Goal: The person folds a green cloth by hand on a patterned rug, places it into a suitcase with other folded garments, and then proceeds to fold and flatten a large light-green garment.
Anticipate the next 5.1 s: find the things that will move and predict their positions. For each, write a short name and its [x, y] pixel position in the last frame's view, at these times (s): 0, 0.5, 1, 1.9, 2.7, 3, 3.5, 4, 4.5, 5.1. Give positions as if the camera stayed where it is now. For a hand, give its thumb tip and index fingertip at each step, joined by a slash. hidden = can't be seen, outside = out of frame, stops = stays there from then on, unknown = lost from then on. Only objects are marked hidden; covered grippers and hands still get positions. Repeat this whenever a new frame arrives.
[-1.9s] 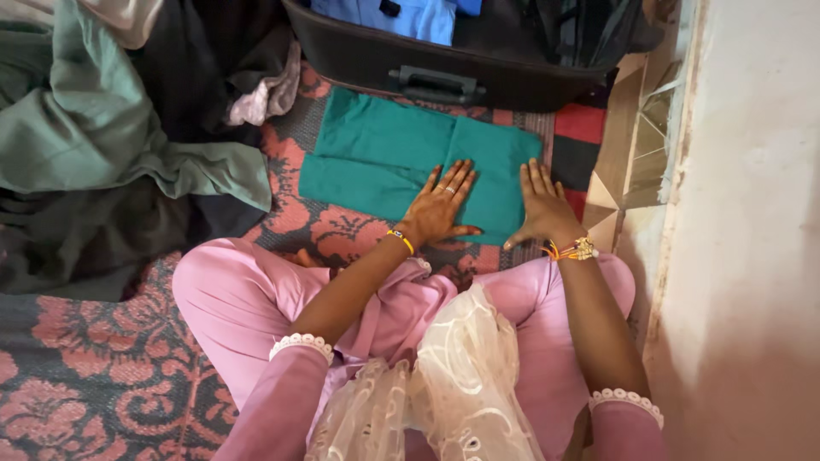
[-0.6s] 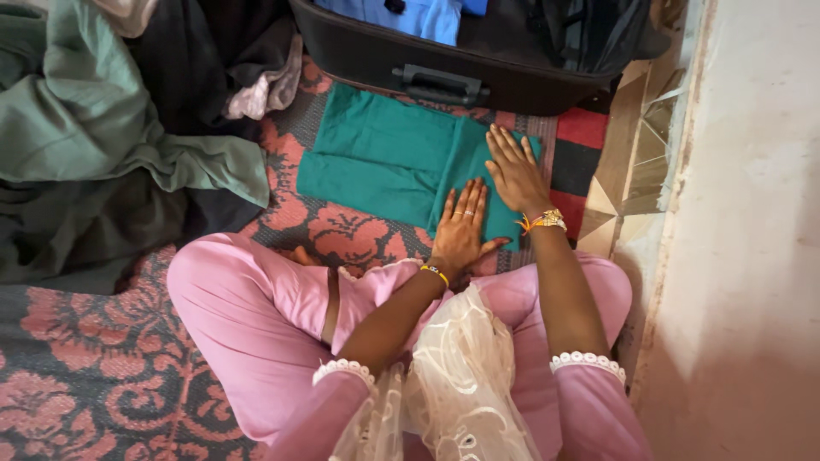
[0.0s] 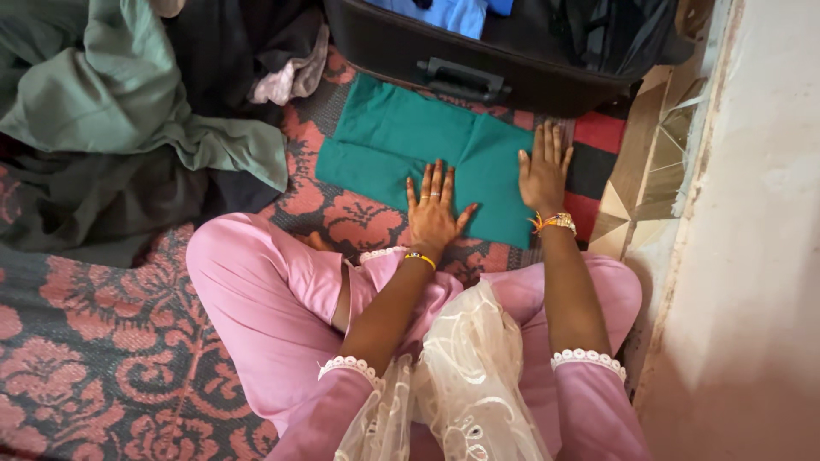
left hand: [476, 204]/[448, 166] [416, 178]/[389, 144] [383, 159]/[346, 131] [332, 123]/[321, 121] [323, 133]/[320, 132] [327, 152]/[330, 125] [325, 128]/[308, 112] [406, 156]/[383, 116] [442, 171]/[439, 159] [451, 157]/[454, 146]
right hand: [522, 151]/[542, 126] [521, 154]/[543, 129] [518, 156]/[544, 129] [423, 210]/[444, 160] [418, 171]/[427, 168] [426, 159]/[435, 165] [429, 149]/[440, 148] [424, 210]/[450, 156] [426, 224]/[442, 200] [430, 218]/[445, 211]

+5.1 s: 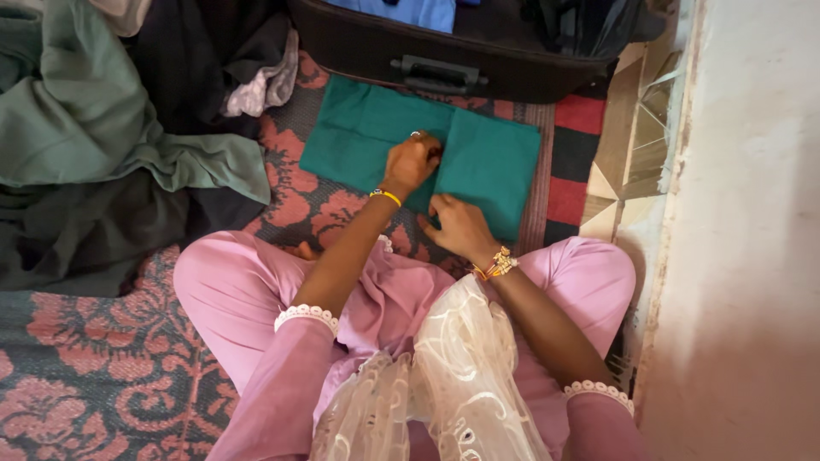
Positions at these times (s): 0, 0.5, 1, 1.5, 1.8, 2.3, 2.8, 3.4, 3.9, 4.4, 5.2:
teal green folded cloth: [423, 154] [419, 158] [420, 158] [428, 159] [466, 172] [440, 164] [429, 166] [478, 177] [466, 173] [442, 171] [455, 168]
left hand: [437, 159]/[438, 147] [392, 148]/[374, 114] [439, 197]/[438, 181] [433, 195]/[441, 179] [464, 221]/[476, 200] [453, 211]/[465, 185] [447, 185]/[441, 155] [386, 176]/[337, 155] [378, 184]/[365, 180] [355, 172]/[339, 141] [344, 144]/[352, 125]
right hand: [420, 222]/[435, 213] [441, 211]/[442, 189] [505, 172]/[531, 164] [518, 185]/[525, 190] [557, 189]/[559, 180] [478, 162]/[491, 149] [483, 160]/[484, 149] [573, 185]/[569, 169] [563, 173]/[596, 149] [435, 179]/[457, 145] [412, 179]/[411, 152]

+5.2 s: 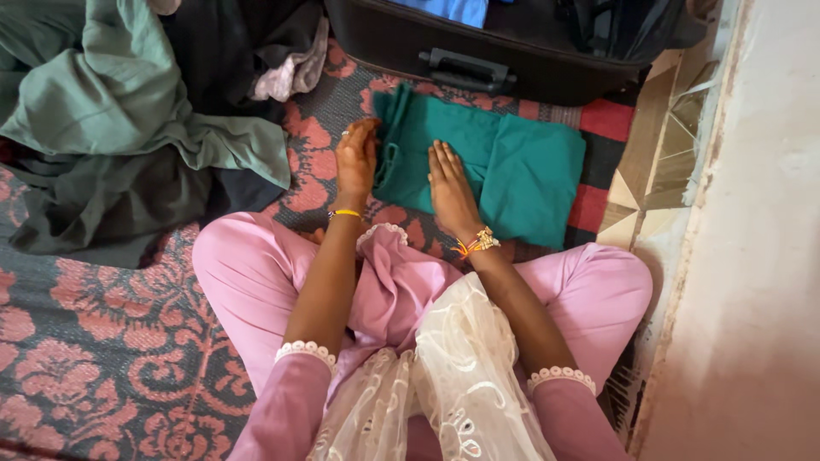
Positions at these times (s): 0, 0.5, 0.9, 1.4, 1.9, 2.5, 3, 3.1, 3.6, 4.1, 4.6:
teal green folded cloth: [477, 166] [468, 164] [490, 170] [490, 170] [491, 169] [451, 163] [464, 174] [473, 175] [488, 178] [452, 166] [468, 170]
left hand: [367, 136]/[377, 117] [371, 154]/[346, 161] [410, 185]/[415, 162] [400, 192]/[407, 177] [411, 202]/[396, 193] [389, 174]/[365, 136] [462, 246]/[484, 231] [470, 255]/[494, 237] [467, 242]/[492, 219] [464, 232]/[488, 208] [458, 196]/[436, 154]
right hand: [432, 175]/[433, 147] [431, 175]/[431, 147] [442, 163]/[449, 134] [408, 166]/[412, 134] [407, 196]/[423, 127] [385, 173]/[409, 99] [489, 176]/[500, 161] [502, 185]/[516, 168] [524, 202]/[546, 186] [490, 174]/[517, 146] [511, 189]/[515, 149]

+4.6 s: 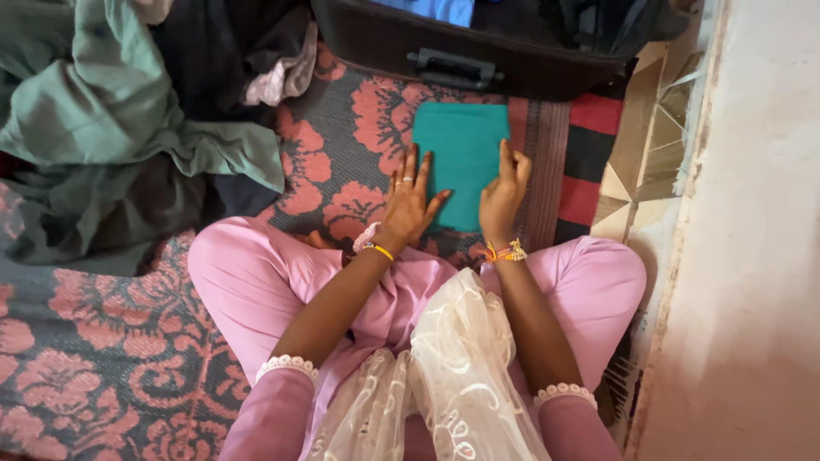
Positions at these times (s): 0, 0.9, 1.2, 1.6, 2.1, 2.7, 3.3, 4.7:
left hand: [449, 191]/[426, 149] [457, 179]/[456, 132] [452, 174]/[450, 131] [455, 173]/[433, 125] [441, 184]/[397, 146] [387, 146]/[354, 127] [458, 179]/[433, 136] [404, 188]/[424, 174]
right hand: [502, 182]/[505, 142] [460, 159]/[461, 126] [453, 156]/[468, 121] [451, 154]/[488, 119] [479, 144]/[519, 129] [494, 206]/[498, 222] [459, 163]/[465, 129] [532, 179]/[524, 167]

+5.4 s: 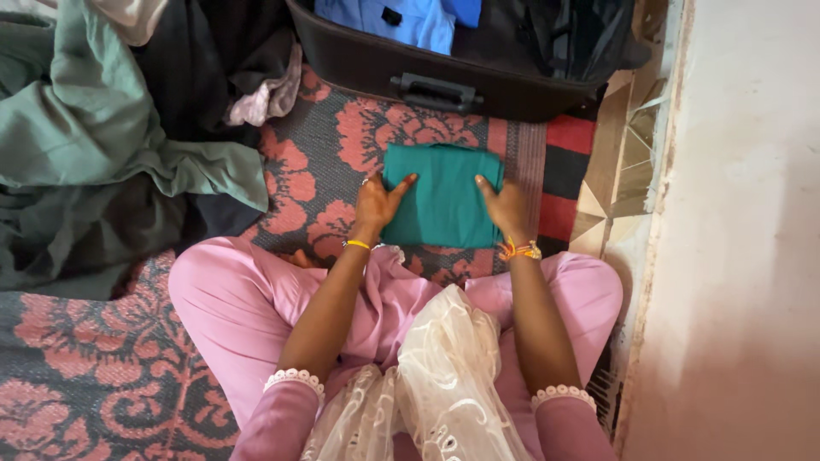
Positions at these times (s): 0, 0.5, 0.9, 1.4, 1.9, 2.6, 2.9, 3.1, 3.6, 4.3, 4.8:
teal green folded cloth: [442, 196] [446, 169] [500, 17] outside outside outside outside outside outside outside outside
light-green drawstring garment: [79, 120] [79, 120] [79, 120] [79, 120] [79, 120] [79, 120] [79, 120] [79, 120] [79, 120] [114, 57] [169, 94]
left hand: [413, 178]/[384, 177] [412, 156]/[388, 141] [439, 45]/[407, 6] [478, 27]/[482, 27] [513, 40]/[494, 24] [509, 57]/[491, 19] [507, 70]/[490, 20] [505, 73]/[490, 21] [499, 61]/[489, 17] [198, 74]/[133, 37] [299, 102]/[275, 78]
right hand: [477, 176]/[496, 189] [480, 168]/[472, 167] [533, 87]/[520, 78] outside outside outside outside outside [491, 1]/outside [507, 170]/[515, 147] [494, 174]/[501, 153]

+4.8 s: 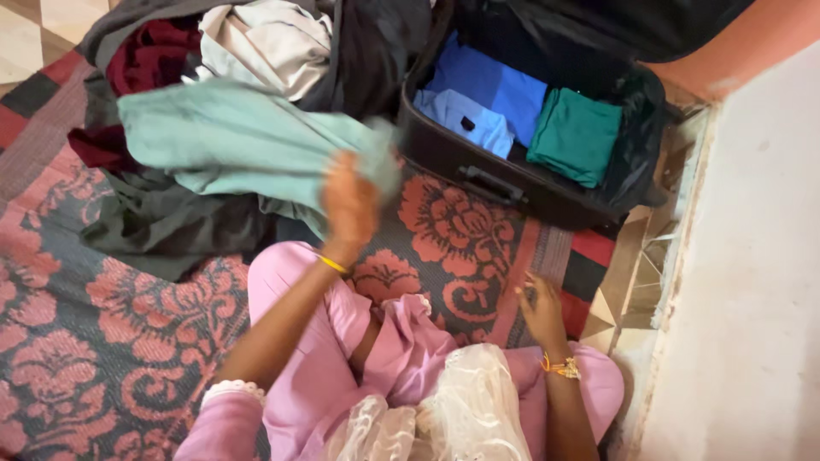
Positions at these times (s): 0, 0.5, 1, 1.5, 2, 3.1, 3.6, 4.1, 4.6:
light-green drawstring garment: [256, 147] [393, 243] [337, 196] [397, 239] [411, 255] [598, 276] [528, 275] [508, 258] [488, 247]
left hand: [363, 182]/[350, 158] [347, 233]/[328, 190] [316, 148]/[300, 133] [505, 335]/[509, 300] [439, 278]/[438, 242] [594, 361]/[590, 346] [431, 278]/[421, 282] [402, 220]/[397, 227] [409, 240]/[398, 237]
right hand: [519, 291]/[529, 273] [500, 296]/[513, 277] [370, 281]/[380, 246] [513, 259]/[497, 248] [531, 283]/[539, 272] [628, 226]/[632, 192] [533, 303]/[557, 271] [579, 291]/[587, 293] [566, 303]/[588, 280]

